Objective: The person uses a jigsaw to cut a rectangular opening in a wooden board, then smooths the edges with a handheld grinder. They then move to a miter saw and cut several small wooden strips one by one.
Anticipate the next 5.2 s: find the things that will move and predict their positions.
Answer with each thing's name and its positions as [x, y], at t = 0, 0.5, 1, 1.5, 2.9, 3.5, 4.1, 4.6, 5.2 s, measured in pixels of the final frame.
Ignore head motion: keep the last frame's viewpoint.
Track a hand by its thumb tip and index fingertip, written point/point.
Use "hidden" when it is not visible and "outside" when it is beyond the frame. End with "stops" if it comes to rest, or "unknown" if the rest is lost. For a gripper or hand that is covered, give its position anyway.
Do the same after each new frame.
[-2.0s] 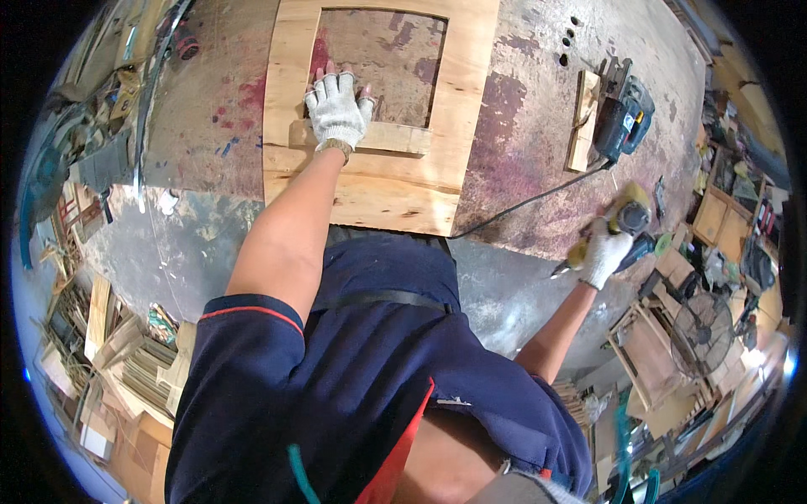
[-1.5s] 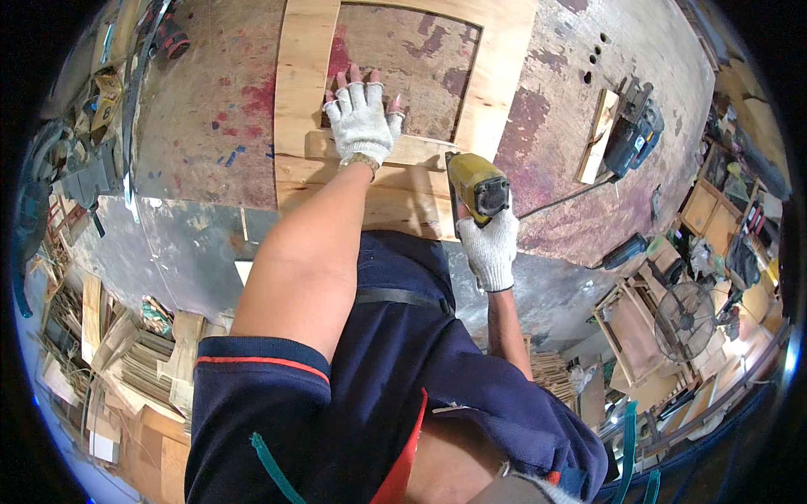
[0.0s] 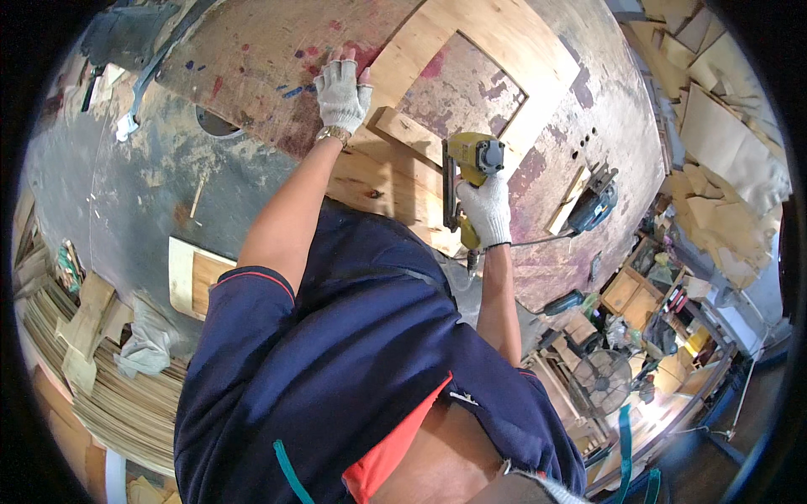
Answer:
plywood panel with rectangular opening: [448, 113] [448, 113] [448, 113] [448, 113] [448, 113] [460, 75] [513, 121] [632, 139] [468, 84]
yellow nail gun: [469, 174] [420, 150] [486, 218] [488, 216] [510, 239] [508, 247] stops
pale wooden strip: [416, 136] [416, 136] [416, 136] [416, 136] [416, 136] [446, 112] [542, 113] [661, 138] [511, 25]
left hand: [367, 72]/[353, 50] [367, 72]/[355, 53] [371, 73]/[352, 51] [404, 113]/[404, 83] [436, 165]/[441, 138] [451, 136]/[457, 106] [473, 97]/[506, 2] outside [387, 2]/outside
right hand: [459, 183]/[467, 169] [413, 151]/[426, 133] [477, 223]/[487, 209] [481, 221]/[491, 208] [484, 237]/[513, 235] [523, 214]/[520, 222] [604, 289]/[622, 288] [568, 220]/[577, 210] [516, 181]/[526, 186]

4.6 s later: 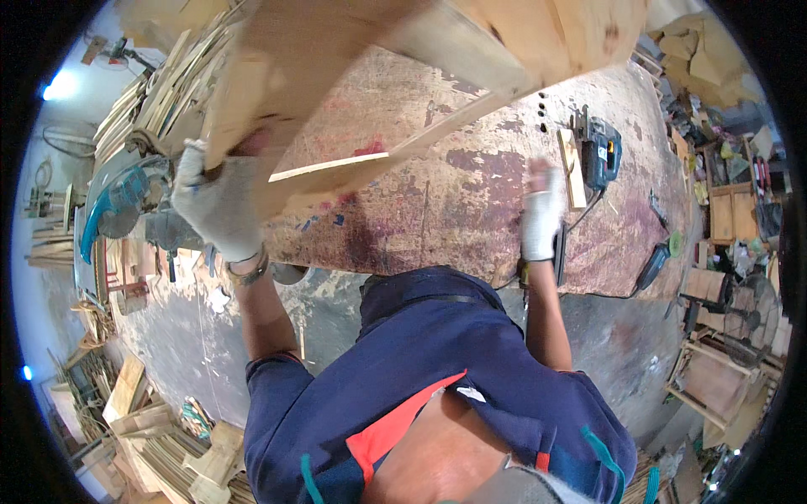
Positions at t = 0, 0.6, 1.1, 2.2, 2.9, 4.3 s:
plywood panel with rectangular opening: [391, 88] [408, 147] stops
pale wooden strip: [454, 48] [399, 84] [399, 84] [401, 83] stops
wooden strip with dark knot: [571, 168] [571, 168] [566, 160] [405, 189] [406, 182] [414, 202]
left hand: [242, 146]/[228, 136] [314, 138]/[296, 137] [327, 219]/[312, 214] [410, 210]/[401, 183] [375, 202]/[366, 175] [434, 205]/[425, 180]
right hand: [532, 175]/[542, 162] [496, 185]/[515, 182] [562, 190]/[570, 183] [468, 212]/[464, 206] [452, 190]/[448, 167] [462, 199]/[455, 180]

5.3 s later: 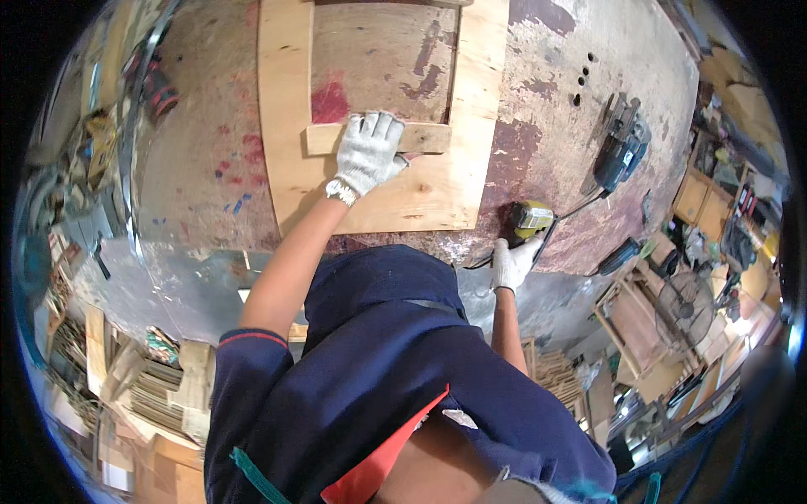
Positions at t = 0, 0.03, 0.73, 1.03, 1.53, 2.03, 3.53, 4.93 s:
plywood panel with rectangular opening: [381, 88] [381, 88] [381, 88] [381, 88] [381, 88] [381, 88] [381, 88] [269, 126]
yellow nail gun: [527, 229] [529, 228] [479, 161] [482, 149] [445, 147] [379, 136] [501, 180] [544, 207]
wooden strip with dark knot: [378, 139] [379, 136] [386, 115] [383, 118] [373, 116] [373, 116] [373, 116] hidden
left hand: [411, 157]/[399, 117] [413, 156]/[399, 114] [410, 132]/[407, 84] [415, 140]/[409, 88] [319, 89]/[293, 70] [286, 104]/[270, 90] [256, 218]/[250, 199] [205, 277]/[227, 221]
right hand: [510, 238]/[543, 228] [505, 238]/[540, 228] [477, 172]/[486, 142] [475, 159]/[487, 131] [440, 157]/[447, 129] [376, 152]/[384, 116] [497, 176]/[509, 160] [430, 302]/[443, 258]

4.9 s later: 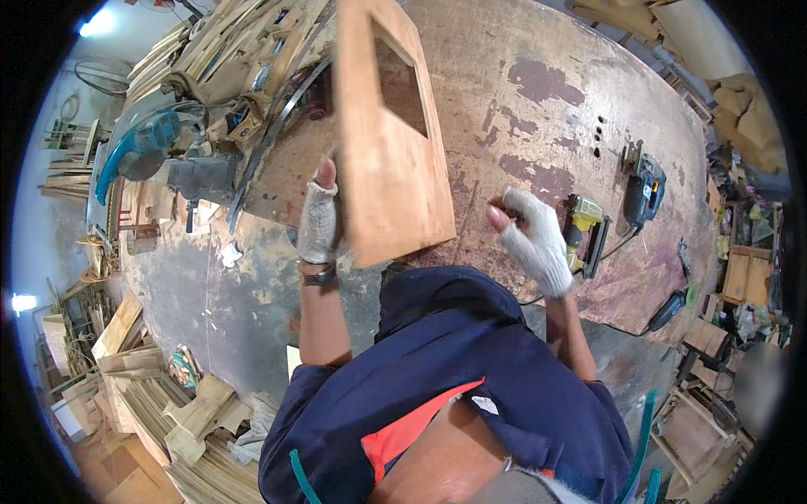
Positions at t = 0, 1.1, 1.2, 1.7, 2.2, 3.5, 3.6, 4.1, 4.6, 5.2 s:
plywood panel with rectangular opening: [397, 120] [434, 153] [451, 152] [483, 165] stops
blue angle grinder with green disc: [668, 309] [668, 309] [668, 309] [668, 309] [668, 309] [665, 300] [662, 307] [605, 284] [566, 236] [570, 249]
left hand: [334, 160]/[357, 153] [362, 227]/[357, 206] [371, 215]/[370, 194] [433, 203]/[423, 178] [435, 210]/[430, 200] [382, 243]/[371, 231] [404, 234]/[394, 221] [560, 319]/[559, 290] [539, 301]/[538, 271] [537, 309]/[542, 287]
right hand: [487, 210]/[497, 208] [522, 233]/[509, 253] [528, 242]/[515, 259] [533, 270]/[541, 265] [514, 274]/[518, 272] [661, 291]/[657, 297] [656, 306]/[650, 306] [606, 280]/[590, 269] [594, 244]/[560, 226] [586, 264]/[562, 230]

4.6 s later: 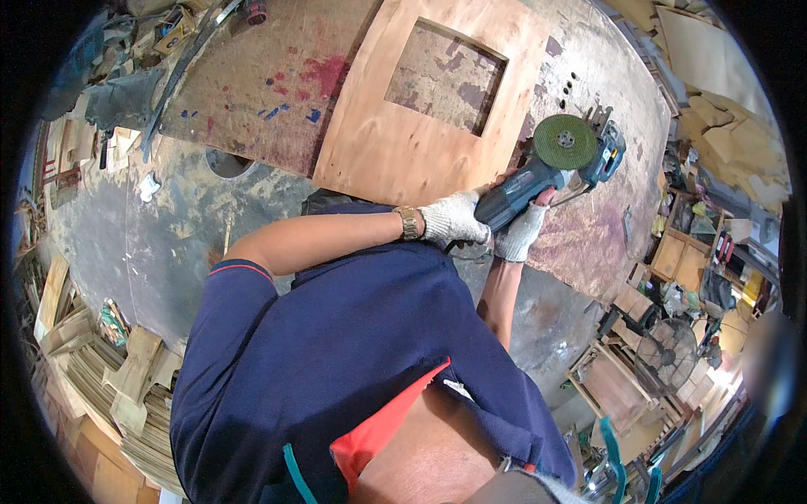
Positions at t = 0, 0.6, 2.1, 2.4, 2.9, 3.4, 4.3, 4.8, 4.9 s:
blue angle grinder with green disc: [530, 180] [534, 195] [410, 131] [406, 130] [403, 132] [413, 132] [482, 162] [408, 144] [425, 154]
left hand: [492, 244]/[489, 211] [491, 252]/[493, 229] [332, 145]/[331, 131] [330, 145]/[331, 133] [330, 145]/[330, 134] [329, 145]/[330, 135] [326, 147]/[329, 135] [319, 148]/[325, 133] [319, 149]/[324, 135]
right hand: [558, 194]/[521, 168] [551, 213]/[526, 173] [416, 150]/[440, 139] [413, 151]/[436, 140] [410, 155]/[435, 140] [415, 155]/[440, 143] [473, 176]/[495, 174] [402, 172]/[426, 156] [414, 181]/[438, 167]

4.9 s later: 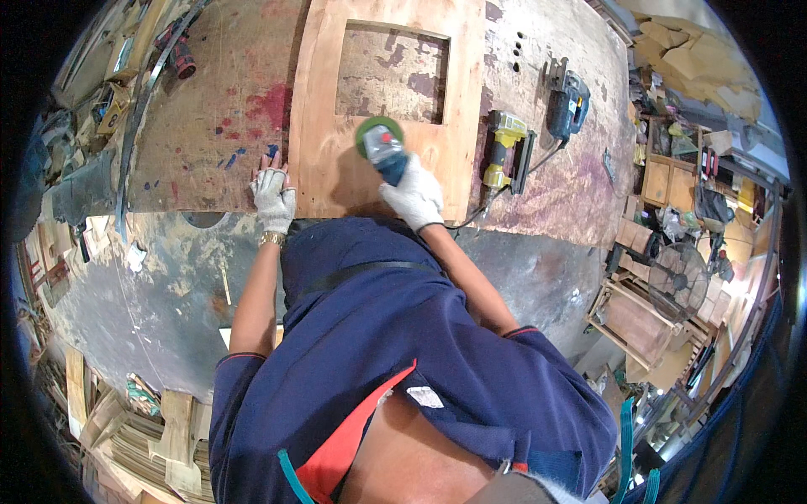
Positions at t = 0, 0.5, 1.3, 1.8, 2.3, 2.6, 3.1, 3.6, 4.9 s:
plywood panel with rectangular opening: [388, 93] [388, 93] [388, 93] [388, 93] [388, 93] [378, 87] [370, 87] [271, 158] [290, 356]
blue angle grinder with green disc: [391, 161] [430, 67] [507, 59] [538, 217] [559, 222] [557, 216] [580, 190] [579, 243] hidden
left hand: [287, 180]/[287, 164] [298, 131]/[281, 111] [297, 136]/[286, 119] [279, 130]/[260, 111] [263, 205]/[262, 202] [298, 203]/[311, 201] [316, 180]/[310, 174] [295, 345]/[269, 335] [383, 352]/[370, 358]
right hand: [388, 186]/[408, 164] [416, 95]/[434, 79] [483, 63]/[498, 69] [531, 202]/[525, 200] [558, 235]/[546, 215] [532, 219]/[527, 222] [556, 195]/[560, 209] [511, 144]/[495, 125] [298, 281]/[292, 263]

